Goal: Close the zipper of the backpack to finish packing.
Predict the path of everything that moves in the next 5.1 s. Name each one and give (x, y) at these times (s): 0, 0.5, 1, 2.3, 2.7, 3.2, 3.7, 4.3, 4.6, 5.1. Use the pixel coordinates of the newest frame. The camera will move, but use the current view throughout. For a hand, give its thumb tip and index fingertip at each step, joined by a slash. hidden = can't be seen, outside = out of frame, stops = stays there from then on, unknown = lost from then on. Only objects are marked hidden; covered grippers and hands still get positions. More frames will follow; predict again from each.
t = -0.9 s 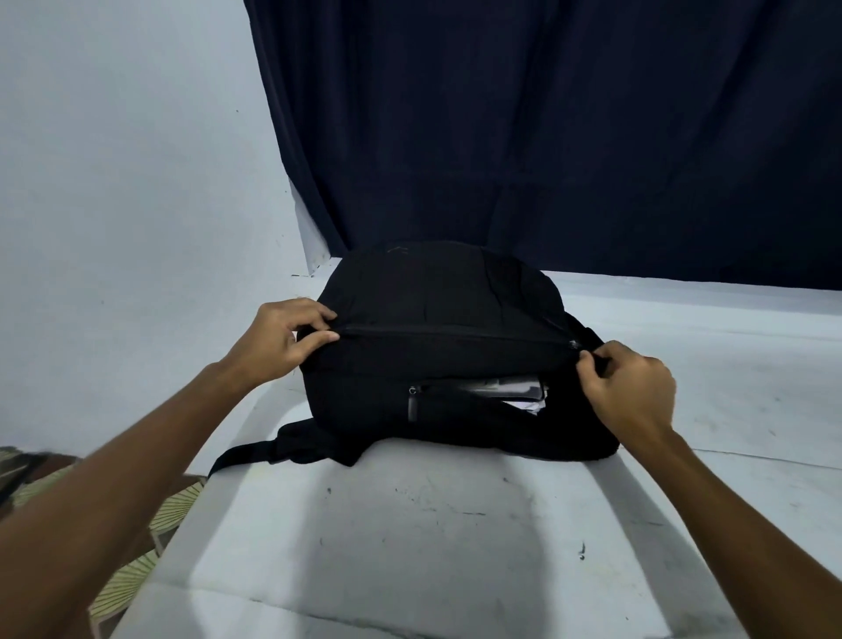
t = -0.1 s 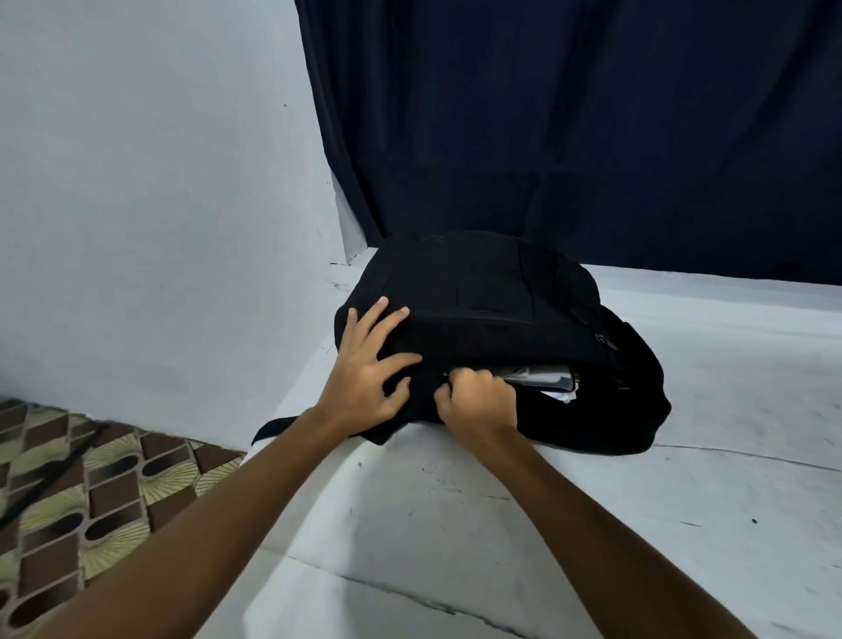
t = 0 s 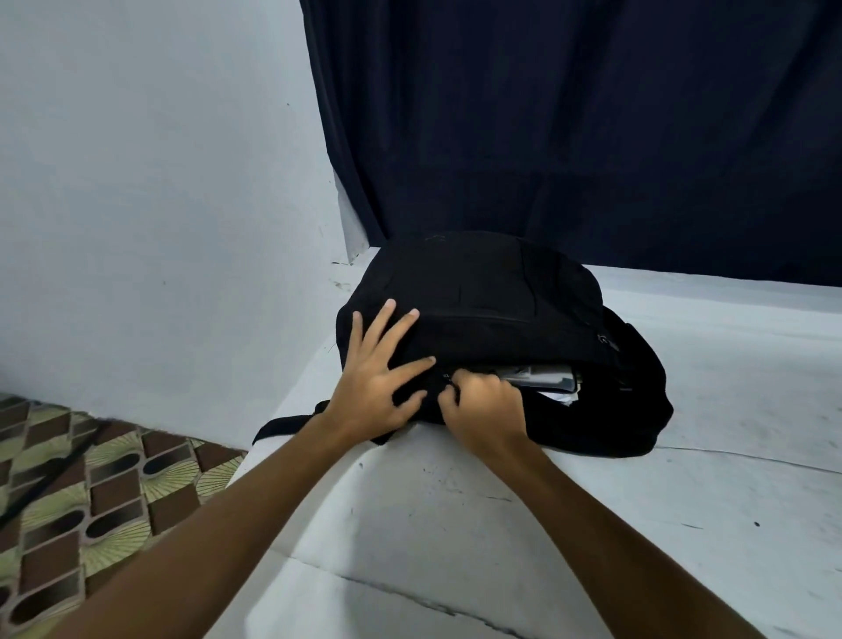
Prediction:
black backpack: (500, 340) (495, 334) (506, 346) (479, 427) (474, 422) (476, 436) (460, 416) (439, 411) (474, 422) (428, 436)
left hand: (425, 386)/(429, 362) (424, 364)/(418, 364) (625, 433)/(630, 403) (412, 534)/(413, 504) (552, 501)/(536, 504) (481, 577)/(446, 582) (543, 521)/(515, 518) (533, 517)/(523, 536) (534, 477)/(497, 487) (467, 379)/(394, 313)
right hand: (451, 380)/(458, 394) (549, 388)/(559, 409) (692, 410)/(700, 429) (624, 495)/(634, 517) (613, 492)/(629, 510) (571, 505)/(560, 506) (575, 491)/(563, 489) (555, 360)/(554, 362) (552, 334)/(544, 315) (434, 285)/(426, 263)

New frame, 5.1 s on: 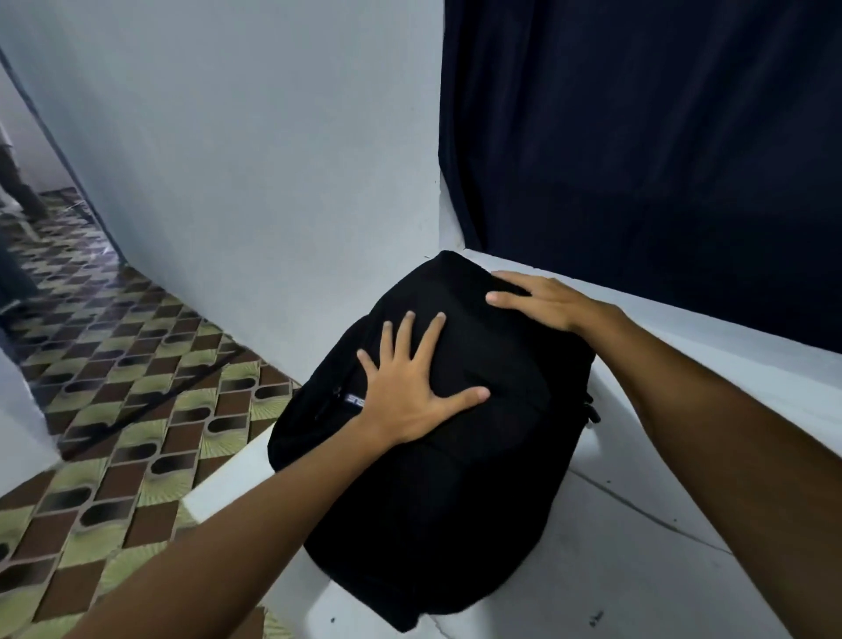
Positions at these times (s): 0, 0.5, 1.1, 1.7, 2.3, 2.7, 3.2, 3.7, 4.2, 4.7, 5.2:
black backpack: (441, 435) (448, 414) (459, 405) (541, 431) (592, 449) (694, 546) (698, 526) (739, 473) outside (813, 367) outside
left hand: (486, 392)/(440, 313) (470, 383)/(478, 307) (549, 433)/(486, 353) (491, 421)/(511, 335) (551, 366)/(520, 334) (646, 407)/(633, 369) (679, 351)/(608, 328) (712, 329)/(671, 264) (838, 229)/(752, 133) (789, 259)/(739, 197) outside/(751, 112)
right hand: (485, 295)/(492, 273) (541, 325)/(564, 308) (489, 316)/(502, 290) (581, 377)/(619, 397) (661, 397)/(670, 379) outside/(833, 449) (833, 414)/outside outside outside outside outside

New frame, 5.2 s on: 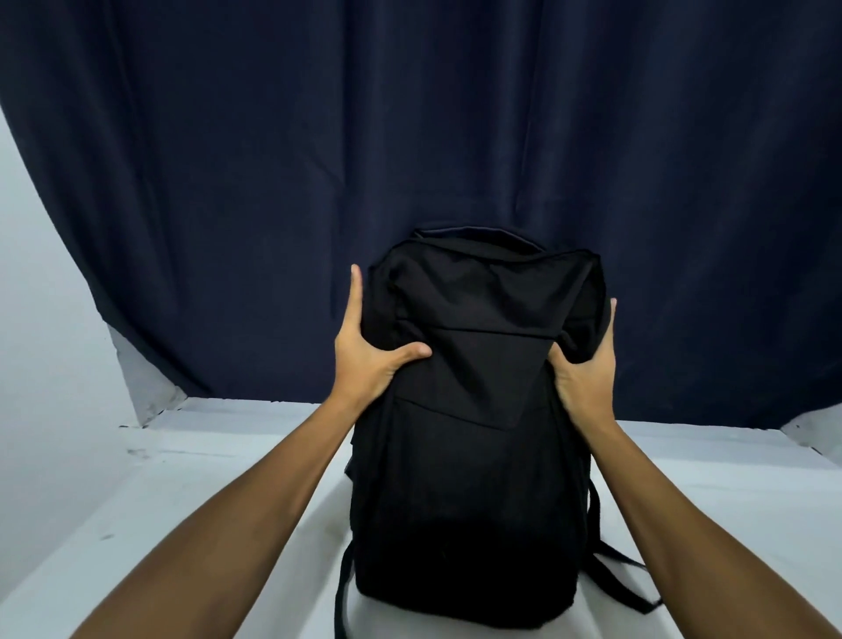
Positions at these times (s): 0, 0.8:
left hand: (435, 343)/(357, 268) (456, 438)/(449, 346)
right hand: (538, 335)/(611, 298) (492, 419)/(512, 352)

